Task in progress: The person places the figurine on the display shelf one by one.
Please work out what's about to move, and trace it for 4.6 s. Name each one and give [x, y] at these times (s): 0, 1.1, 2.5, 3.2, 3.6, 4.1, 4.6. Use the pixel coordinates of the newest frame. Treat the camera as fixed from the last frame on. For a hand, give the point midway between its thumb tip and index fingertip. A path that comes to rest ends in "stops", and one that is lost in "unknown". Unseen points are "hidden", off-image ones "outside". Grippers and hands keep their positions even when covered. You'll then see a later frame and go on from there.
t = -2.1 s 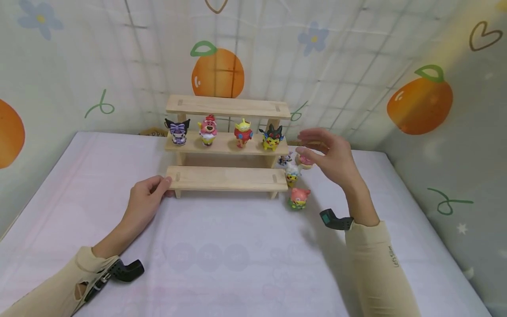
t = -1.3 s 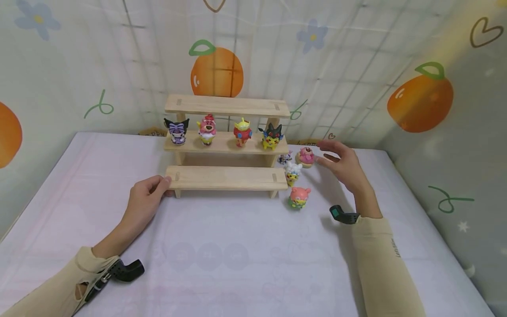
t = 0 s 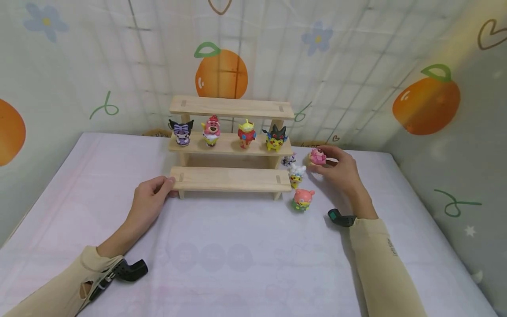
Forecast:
pink bear figurine: [318, 158] [313, 166] [264, 181] [237, 180] [221, 179] [203, 176] [190, 175]
right hand: [327, 157] [323, 167] [278, 183] [252, 182] [237, 180] [218, 177] [207, 176]

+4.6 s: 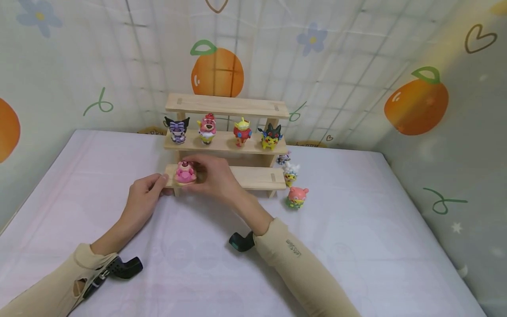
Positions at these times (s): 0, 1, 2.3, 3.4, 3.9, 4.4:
white-hooded yellow figurine: [290, 173] [290, 173] [290, 173] [291, 172] [304, 164] [295, 165]
right hand: [203, 174] [199, 174] [318, 160] [306, 172] [319, 165] [310, 167]

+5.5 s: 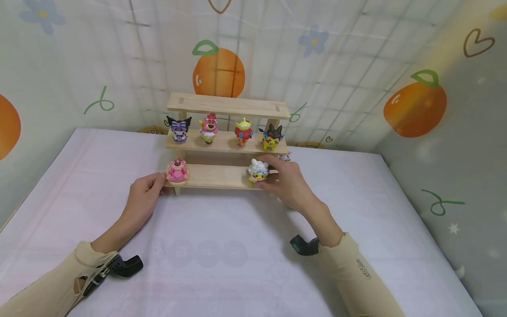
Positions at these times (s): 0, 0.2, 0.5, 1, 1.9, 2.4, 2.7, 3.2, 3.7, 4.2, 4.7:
white-hooded yellow figurine: [257, 171] [250, 171] [234, 169] [212, 168] [206, 167] stops
pink-hooded green and yellow figurine: [298, 197] [298, 197] [298, 197] [298, 197] [298, 197] [298, 197] [298, 197] [298, 197] [297, 196] [297, 196] [302, 183]
right hand: [272, 173] [264, 172] [249, 170] [229, 168] [225, 170] [257, 174] [289, 172] [308, 180] [306, 197] [307, 198] [310, 185]

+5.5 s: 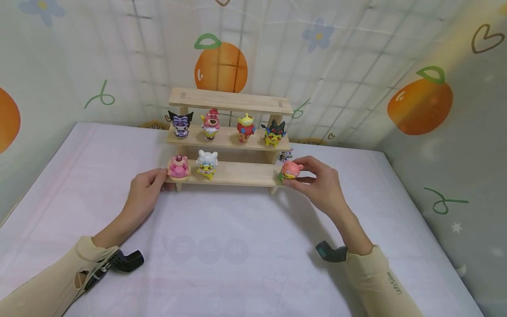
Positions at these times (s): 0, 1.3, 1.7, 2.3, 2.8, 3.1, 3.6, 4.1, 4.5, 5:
pink-hooded green and yellow figurine: [290, 172] [246, 166] [242, 166] stops
right hand: [303, 173] [262, 168] [259, 168] [262, 170] [271, 171] [298, 160] [316, 156] [312, 160] [302, 154] [301, 152]

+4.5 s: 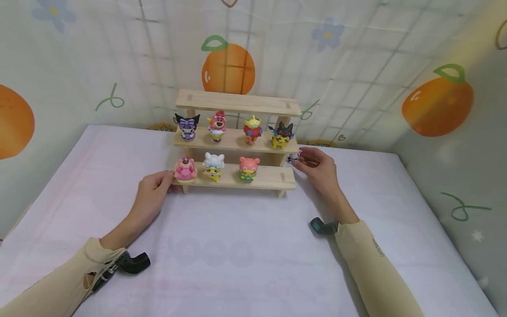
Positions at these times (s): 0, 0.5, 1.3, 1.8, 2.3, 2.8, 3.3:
small purple figurine: [295, 158] [294, 158] [310, 175] [295, 177] [288, 177] [278, 176] [278, 176]
right hand: [311, 156] [309, 153] [324, 171] [310, 173] [304, 176] [294, 174] [295, 174]

